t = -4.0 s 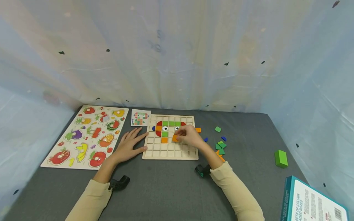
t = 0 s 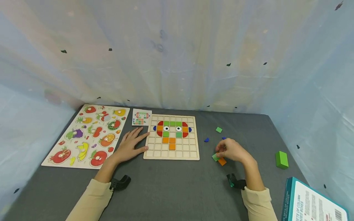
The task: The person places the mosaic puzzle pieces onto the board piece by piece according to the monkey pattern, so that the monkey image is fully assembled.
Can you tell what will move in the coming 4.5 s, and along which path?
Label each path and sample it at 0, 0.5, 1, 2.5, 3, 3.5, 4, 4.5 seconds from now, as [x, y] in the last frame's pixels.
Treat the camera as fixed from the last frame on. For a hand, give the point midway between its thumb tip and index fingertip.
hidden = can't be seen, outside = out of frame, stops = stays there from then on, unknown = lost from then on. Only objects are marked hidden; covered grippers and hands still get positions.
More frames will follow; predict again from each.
orange square tile: [222, 161] [220, 155] [217, 149] [171, 153] stops
green square tile: [215, 158] [215, 158] [215, 158] [215, 158] [215, 158] [211, 154] [211, 153] [191, 146]
right hand: [214, 154] [220, 160] [217, 151] [168, 153] [176, 152] [210, 154] [210, 155] [188, 145]

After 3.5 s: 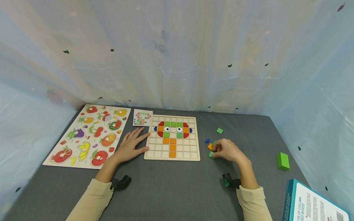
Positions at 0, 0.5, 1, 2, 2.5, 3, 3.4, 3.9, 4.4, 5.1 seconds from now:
green square tile: [212, 155] [212, 154] [191, 147] [166, 146] stops
green square tile: [220, 131] [220, 131] [220, 131] [220, 131] [220, 131] [220, 131] [219, 130] [220, 130] [175, 145] [165, 154]
right hand: [211, 154] [210, 156] [189, 146] [164, 144] [159, 159] [190, 135] [215, 129] [216, 130] [174, 143] [162, 151]

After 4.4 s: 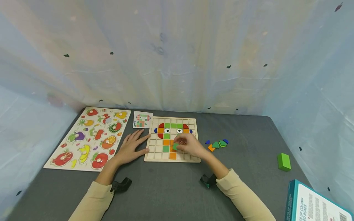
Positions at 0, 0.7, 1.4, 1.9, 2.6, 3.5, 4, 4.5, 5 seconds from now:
green square tile: [175, 146] [165, 155] stops
lime green square tile: [222, 145] [222, 145] [222, 145] [222, 145] [222, 145] [224, 145] [222, 143] [224, 144] [206, 137]
green quarter-circle tile: [223, 143] [223, 143] [223, 143] [223, 143] [224, 143] [226, 146] [226, 149] [227, 152] [227, 152]
right hand: [174, 144] [163, 153] [161, 169] [170, 159] [220, 143] [220, 147] [218, 143] [221, 145] [203, 137]

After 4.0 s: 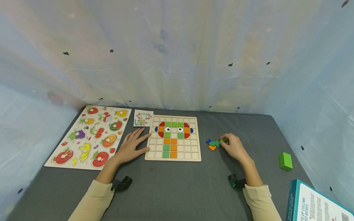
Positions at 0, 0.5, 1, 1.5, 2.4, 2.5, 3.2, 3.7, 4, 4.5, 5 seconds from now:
lime green square tile: [223, 142] [225, 144] [207, 136] [164, 140] [158, 148] stops
green quarter-circle tile: [212, 144] [212, 144] [212, 144] [212, 144] [212, 144] [212, 144] [212, 144] [194, 147] [184, 151] [182, 150] [180, 148]
right hand: [219, 142] [222, 144] [204, 136] [161, 139] [155, 154] [155, 157] [210, 144] [190, 144] [180, 146] [177, 146] [179, 160]

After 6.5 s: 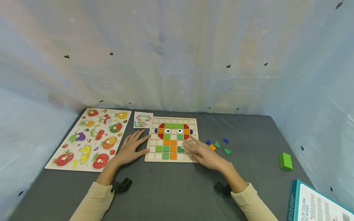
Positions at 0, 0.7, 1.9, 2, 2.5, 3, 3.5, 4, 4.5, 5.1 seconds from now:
green quarter-circle tile: [227, 152] [227, 149] [165, 142] [160, 142] stops
orange square tile: [213, 147] [213, 147] [213, 147] [213, 147] [213, 147] [212, 147] [212, 147] [185, 148] [158, 153] [158, 156]
right hand: [186, 151] [221, 152] [155, 146] [154, 150] [154, 151] [192, 144] [209, 148] [182, 148] [155, 152] [152, 160]

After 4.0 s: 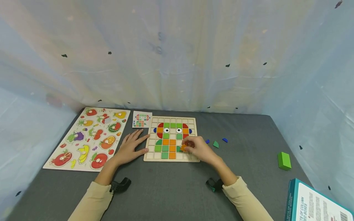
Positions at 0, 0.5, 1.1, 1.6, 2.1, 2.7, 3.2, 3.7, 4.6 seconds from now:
orange square tile: [184, 148] [157, 153] [157, 156] stops
green quarter-circle tile: [216, 144] [216, 144] [216, 144] [216, 144] [216, 144] [217, 143] [180, 141] [151, 156] [150, 155]
right hand: [181, 147] [154, 152] [150, 159] [151, 172] [156, 164] [212, 145] [176, 142] [146, 156] [145, 175]

